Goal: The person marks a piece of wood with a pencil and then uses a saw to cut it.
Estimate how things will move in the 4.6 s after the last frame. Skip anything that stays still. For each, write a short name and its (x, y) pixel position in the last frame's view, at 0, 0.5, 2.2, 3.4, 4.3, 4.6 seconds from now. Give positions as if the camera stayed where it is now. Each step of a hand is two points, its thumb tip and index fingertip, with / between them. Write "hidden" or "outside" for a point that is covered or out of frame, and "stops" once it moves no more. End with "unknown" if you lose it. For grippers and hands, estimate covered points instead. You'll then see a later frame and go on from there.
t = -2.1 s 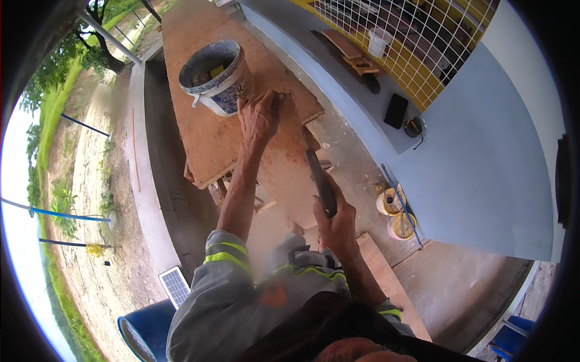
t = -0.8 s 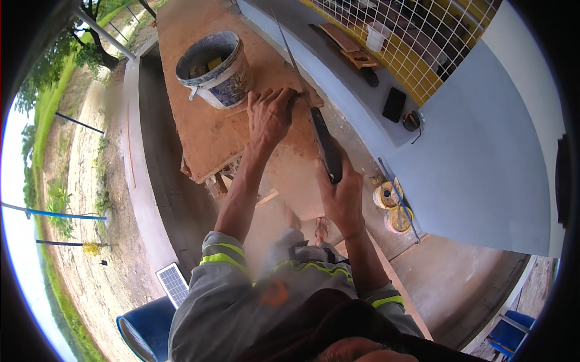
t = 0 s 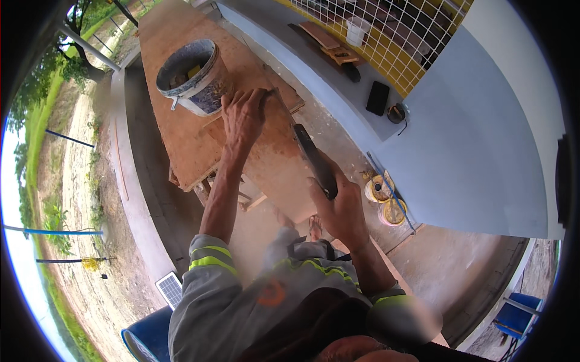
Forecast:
black-handled hand saw: (297, 128) (300, 96) hidden hidden hidden hidden
left hand: (268, 96)/(265, 94) (265, 96)/(263, 95) (359, 262)/(360, 262) (287, 309)/(291, 305) (328, 269)/(330, 266) (314, 312)/(311, 307)
right hand: (315, 183)/(322, 152) (312, 157)/(320, 126) (323, 60)/(325, 57) (253, 98)/(254, 95) (212, 322)/(214, 319) (222, 338)/(222, 335)

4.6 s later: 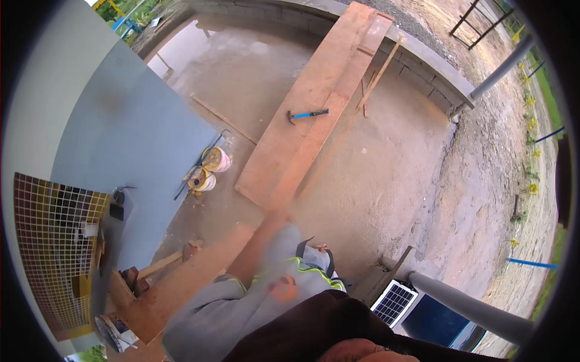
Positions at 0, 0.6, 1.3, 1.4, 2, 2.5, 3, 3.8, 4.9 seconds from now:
black chalk line reel: hidden (108, 231) (108, 231) (108, 231) (108, 231) (108, 231) (108, 231) (111, 236) (125, 271)
left hand: (291, 212)/(291, 216) (253, 303)/(258, 300) (268, 313)/(272, 306) (255, 315)/(260, 307) (225, 361)/(227, 352) (252, 334)/(258, 330) (231, 321)/(242, 325) (209, 302)/(218, 303) (127, 275)/(137, 275)
right hand: (389, 287)/(387, 286) (332, 192)/(332, 190) (236, 207)/(237, 207) (240, 204)/(239, 204) (132, 229)/(133, 227) (125, 217)/(119, 205) (127, 218)/(118, 203) (114, 238)/(114, 230) (127, 221)/(119, 206)

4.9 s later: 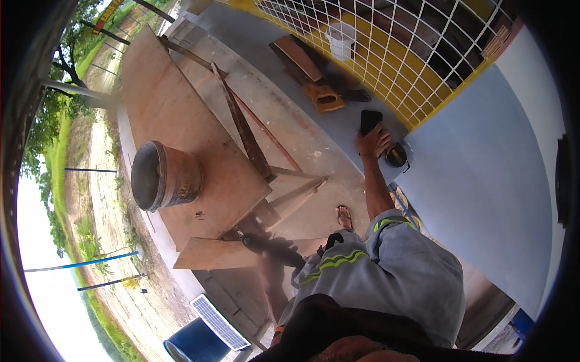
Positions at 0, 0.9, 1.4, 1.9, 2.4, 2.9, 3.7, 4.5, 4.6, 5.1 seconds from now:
long narrow plywood board: (234, 252) (234, 252) (234, 252) (234, 252) (234, 252) (234, 252) (234, 252) (224, 254) (219, 252) (221, 246)
black chalk line reel: (270, 249) (272, 256) (278, 254) (286, 250) (266, 255) (234, 261) (204, 261) (224, 264) (219, 260) (220, 256)
left hand: (265, 249)/(270, 234) (261, 256)/(270, 242) (267, 253)/(279, 239) (267, 247)/(290, 239) (268, 265)/(259, 240) (243, 273)/(246, 250) (206, 260)/(218, 244) (189, 237)/(188, 232) (186, 229)/(185, 224) (191, 222)/(190, 215)
right hand: (359, 133)/(383, 123) (363, 136)/(387, 122) (336, 175)/(346, 154) (295, 236)/(284, 230) (300, 230)/(285, 237) (246, 241)/(241, 232) (232, 258)/(206, 251) (235, 265)/(229, 241) (229, 261)/(225, 236) (229, 257)/(226, 232)

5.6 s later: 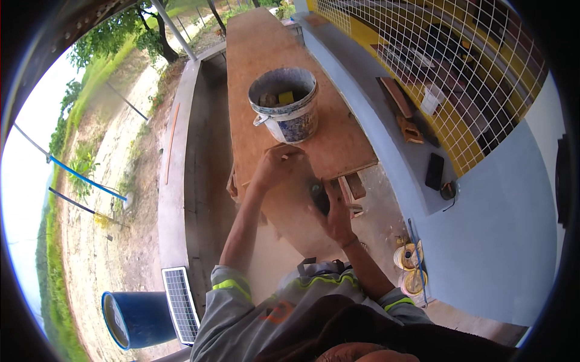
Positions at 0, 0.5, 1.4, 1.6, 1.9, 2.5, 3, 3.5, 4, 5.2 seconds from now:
long narrow plywood board: (292, 203) (295, 210) (193, 161) (197, 153) (216, 134) (251, 144) (252, 131) (253, 162) (247, 234) (242, 227)
black chalk line reel: (319, 196) (322, 202) (295, 206) (275, 194) (265, 185) (257, 161) (264, 166) (271, 184) (280, 251) (247, 313)
left hand: (300, 157)/(303, 154) (302, 168)/(300, 162) (169, 50)/(171, 45) (166, 47)/(167, 44) (209, 46)/(209, 44) (245, 56)/(246, 56) (250, 95)/(253, 82) (254, 148)/(256, 132) (246, 217)/(250, 197) (250, 325)/(243, 287)
right hand: (311, 207)/(327, 180) (314, 212)/(332, 186) (287, 224)/(302, 209) (271, 209)/(286, 197) (259, 200)/(275, 189) (250, 174)/(263, 162) (254, 177)/(269, 167) (263, 196)/(280, 189) (275, 268)/(294, 262) (288, 274)/(280, 275)

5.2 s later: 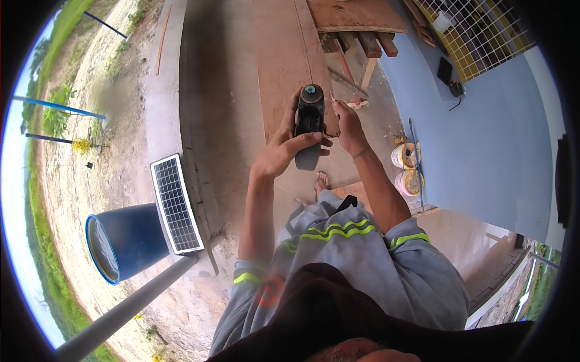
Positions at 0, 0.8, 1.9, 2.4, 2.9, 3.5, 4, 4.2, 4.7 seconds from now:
long narrow plywood board: (288, 50) (276, 28) (282, 52) stops
black chalk line reel: (309, 125) (336, 160) (333, 168) (335, 164) (341, 162) (335, 169) (341, 161) stops
left hand: (319, 135)/(302, 94) (317, 129)/(324, 129) (321, 133)/(330, 142) (314, 133)/(326, 141) (317, 132)/(333, 141) (312, 142)/(313, 136) (315, 131)/(319, 130) (315, 131)/(320, 130) (319, 122)/(323, 124)
right hand: (337, 101)/(327, 104) (317, 111)/(319, 103) (321, 102)/(321, 110) (321, 101)/(323, 109) (322, 99)/(326, 107) (321, 101)/(325, 108) (322, 102)/(322, 107) (324, 105)/(328, 104) (320, 114)/(321, 117)

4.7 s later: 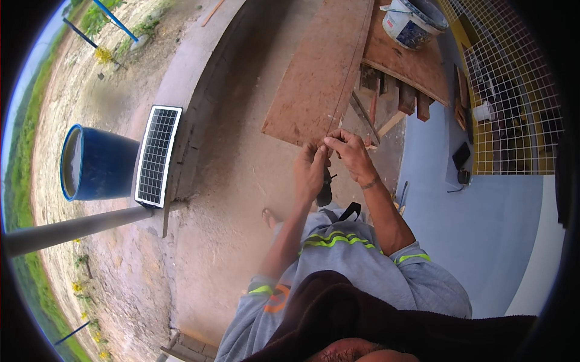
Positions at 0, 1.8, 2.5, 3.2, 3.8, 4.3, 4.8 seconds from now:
long narrow plywood board: (324, 65) (318, 71) (318, 70) (319, 68) (318, 63) (327, 50) (323, 48)
black chalk line reel: (324, 187) (315, 189) (317, 188) (320, 186) (324, 181) (326, 174) (326, 173)
left hand: (324, 147)/(326, 150) (317, 153)/(315, 158) stops
right hand: (329, 140)/(328, 143) (335, 128)/(324, 139) (333, 130)/(323, 139) (335, 128)/(325, 139) (335, 130)/(332, 144) (359, 60)/(354, 57) (357, 58)/(355, 56)

